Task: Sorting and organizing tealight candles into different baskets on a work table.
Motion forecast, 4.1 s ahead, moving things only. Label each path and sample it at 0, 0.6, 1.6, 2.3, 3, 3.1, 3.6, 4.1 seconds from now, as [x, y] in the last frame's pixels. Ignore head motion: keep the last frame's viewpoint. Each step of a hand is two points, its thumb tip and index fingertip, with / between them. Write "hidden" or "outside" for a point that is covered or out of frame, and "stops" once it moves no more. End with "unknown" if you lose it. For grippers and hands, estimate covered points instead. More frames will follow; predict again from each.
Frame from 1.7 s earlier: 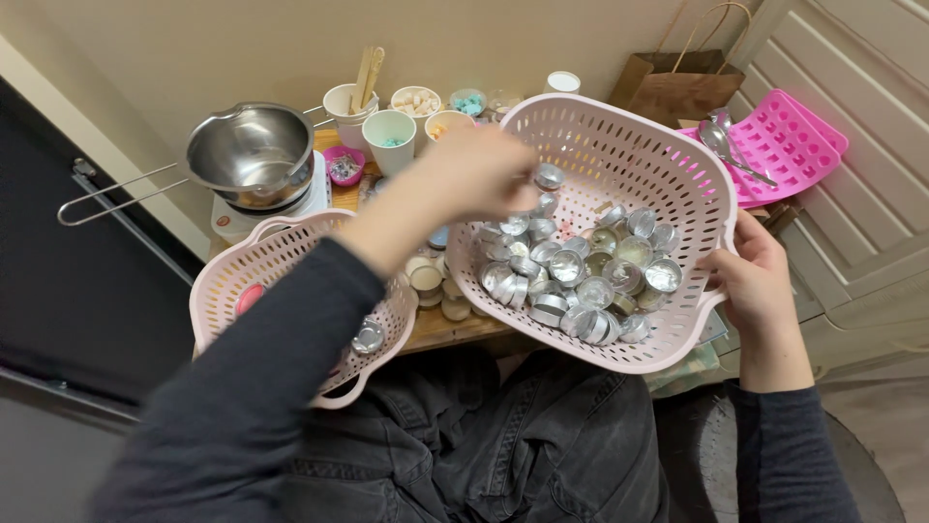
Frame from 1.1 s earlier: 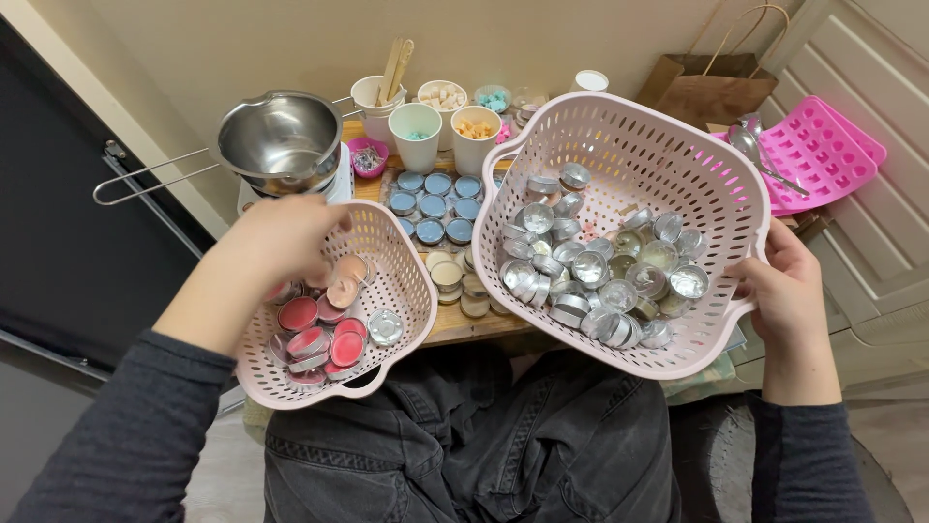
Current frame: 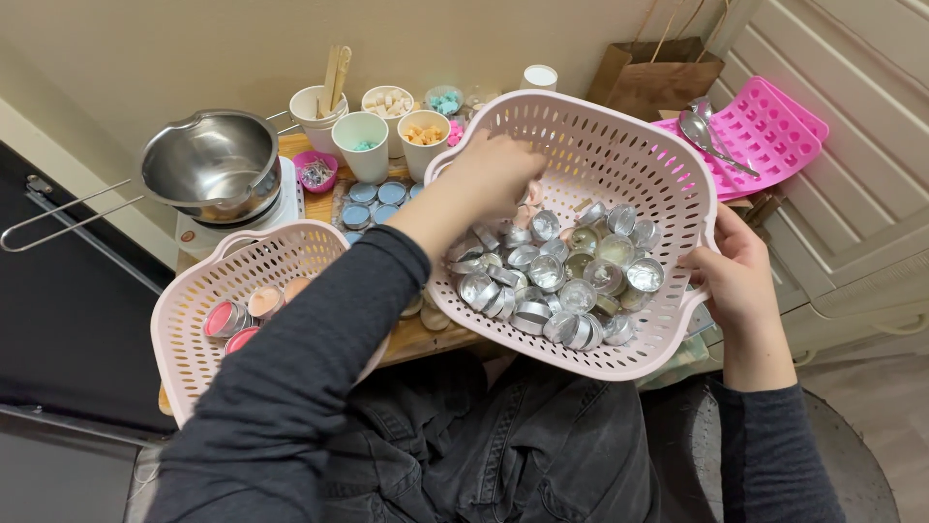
peach tealight candle: [528, 193] [284, 283] hidden hidden hidden hidden hidden hidden
peach tealight candle: hidden [523, 194] hidden hidden hidden [535, 188] [293, 241] hidden
left hand: [501, 199]/[515, 183] [291, 285]/[301, 260] [517, 214]/[521, 208] [521, 212]/[537, 194] [524, 206]/[532, 197] [529, 191]/[531, 180] [304, 256]/[314, 231] [352, 268]/[361, 213]

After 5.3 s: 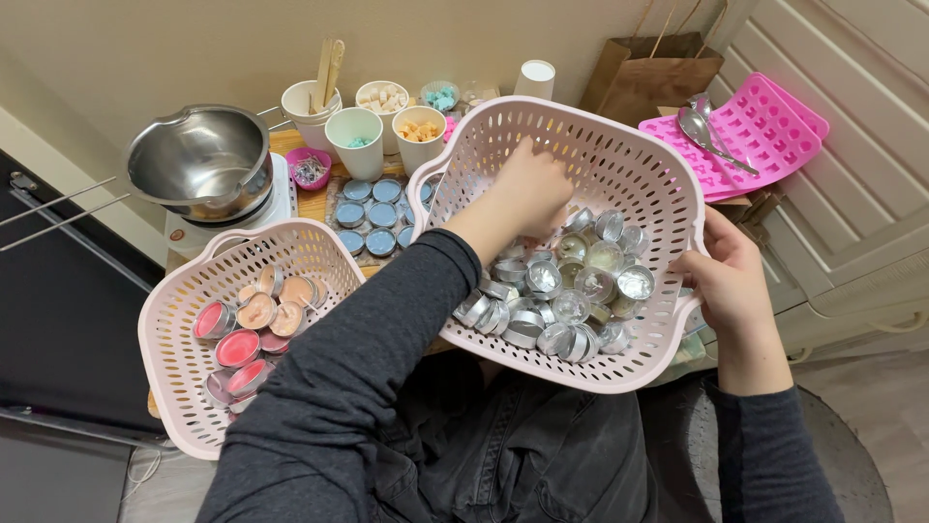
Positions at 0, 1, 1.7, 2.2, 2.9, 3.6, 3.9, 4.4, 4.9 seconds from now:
large pink perforated basket: [557, 241] [583, 224] [575, 224] stops
peach tealight candle: hidden [477, 182] [343, 244] [264, 282] [264, 282] [264, 282] hidden hidden hidden
peach tealight candle: hidden hidden hidden hidden hidden [566, 195] [461, 211] [285, 288] [285, 290]
left hand: [544, 210]/[542, 203] [485, 201]/[487, 174] [304, 282]/[306, 241] [558, 224]/[566, 220] [539, 224]/[560, 195] [553, 215]/[560, 186] [458, 231]/[462, 188] [273, 311]/[284, 266] [275, 290]/[290, 237]
right hand: [678, 262]/[677, 204] [696, 247]/[702, 184] [686, 246]/[690, 182] [691, 251]/[699, 188] [692, 253]/[696, 189] stops

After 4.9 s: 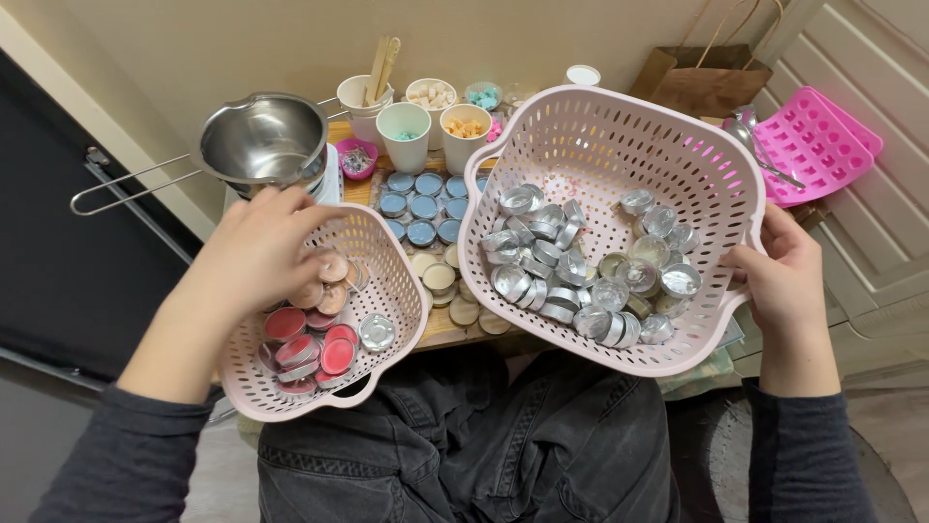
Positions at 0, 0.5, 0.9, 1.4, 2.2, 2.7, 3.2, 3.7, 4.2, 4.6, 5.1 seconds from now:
olive green tealight candle: hidden hidden hidden hidden [523, 275] [493, 271] [458, 268] [415, 263] [381, 297] [376, 298] [368, 300]
red tealight candle: [337, 356] [337, 356] [337, 356] [337, 356] [337, 356] [337, 356] [337, 356] [337, 356] [337, 356] [348, 345] [362, 331]
left hand: [322, 262]/[340, 214] [548, 317]/[599, 270] [561, 218]/[577, 206] [499, 289]/[530, 226] [540, 195]/[562, 179] [542, 250]/[561, 242] [509, 280]/[514, 269] [403, 284]/[420, 237] [363, 298]/[377, 278] [364, 347]/[376, 311] [361, 321]/[368, 314]

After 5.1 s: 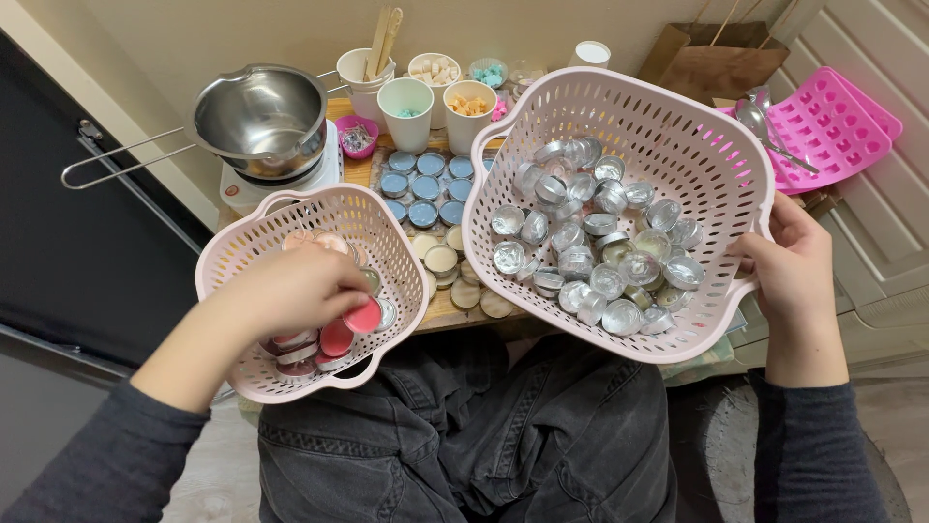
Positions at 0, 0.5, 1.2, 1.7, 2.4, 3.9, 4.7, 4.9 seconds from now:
pair of olive green tealight candles: hidden hidden hidden hidden hidden [631, 252] [633, 233] [621, 205]
left hand: [360, 304]/[367, 298] [372, 304]/[387, 299] [372, 312]/[386, 285] [335, 334]/[340, 325] [488, 270]/[491, 247] [603, 274]/[619, 249] [617, 235]/[629, 214] [599, 213]/[609, 192]

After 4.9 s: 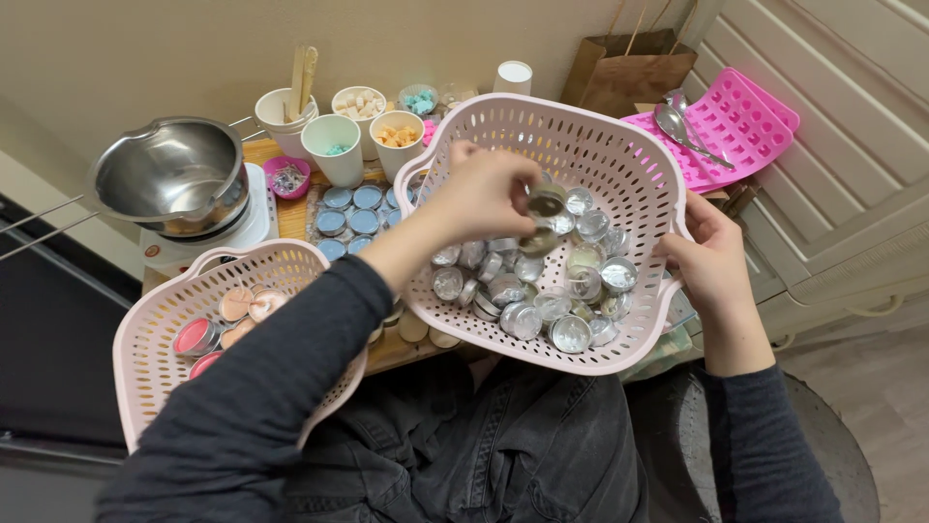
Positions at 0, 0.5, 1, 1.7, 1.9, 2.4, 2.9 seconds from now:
pair of olive green tealight candles: [543, 219] [308, 303] [322, 349] stops
olive green tealight candle: hidden [588, 285] [588, 285] [579, 272] [576, 267] [569, 256] [295, 321]
left hand: [528, 228]/[534, 206] [300, 312]/[301, 283] [299, 312]/[310, 293] [611, 316]/[577, 285] [594, 303]/[574, 271] [565, 279]/[557, 245] [282, 348]/[300, 304]

